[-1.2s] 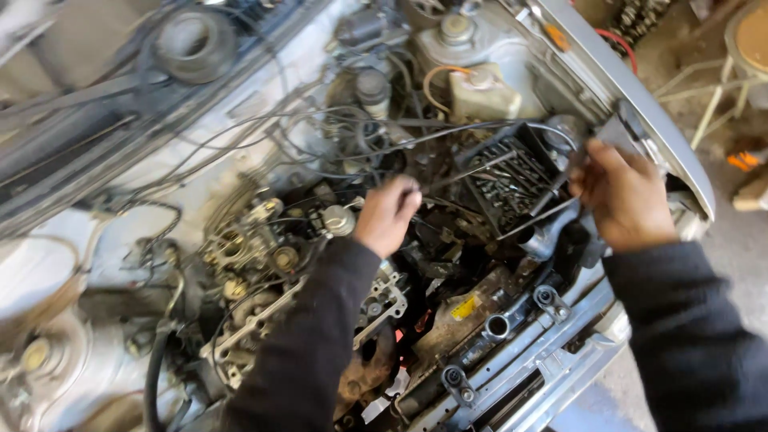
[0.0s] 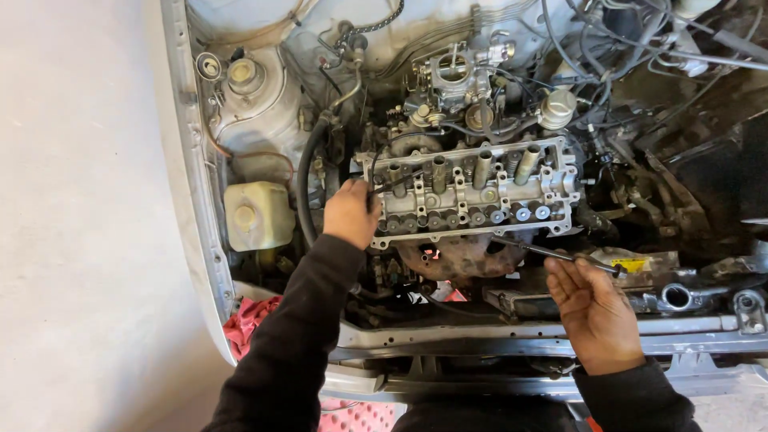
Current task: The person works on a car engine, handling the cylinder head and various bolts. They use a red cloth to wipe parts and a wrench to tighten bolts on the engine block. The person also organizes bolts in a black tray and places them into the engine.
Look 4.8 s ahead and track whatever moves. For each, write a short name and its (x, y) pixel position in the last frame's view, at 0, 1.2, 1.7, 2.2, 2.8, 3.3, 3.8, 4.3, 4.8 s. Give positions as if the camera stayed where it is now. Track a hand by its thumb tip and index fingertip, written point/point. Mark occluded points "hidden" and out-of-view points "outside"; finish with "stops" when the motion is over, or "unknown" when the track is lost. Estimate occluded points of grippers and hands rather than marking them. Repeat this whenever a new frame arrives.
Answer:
long dark cylinder head bolt: (556, 253) (530, 218) (463, 210) (467, 226) hidden hidden hidden hidden hidden
long dark cylinder head bolt: hidden hidden hidden hidden hidden hidden hidden outside (532, 280)
left hand: (375, 196)/(370, 191) (405, 196)/(395, 189) (383, 275)/(374, 266) (387, 280)/(378, 271) (397, 280)/(391, 271) (420, 287)/(417, 274) (422, 288)/(419, 275) (450, 291)/(449, 273) (508, 287)/(500, 271)
right hand: (585, 265)/(580, 264) (530, 221)/(534, 215) (460, 213)/(465, 205) (461, 229)/(461, 217) (472, 239)/(485, 200) outside outside outside (550, 278)/(546, 281)

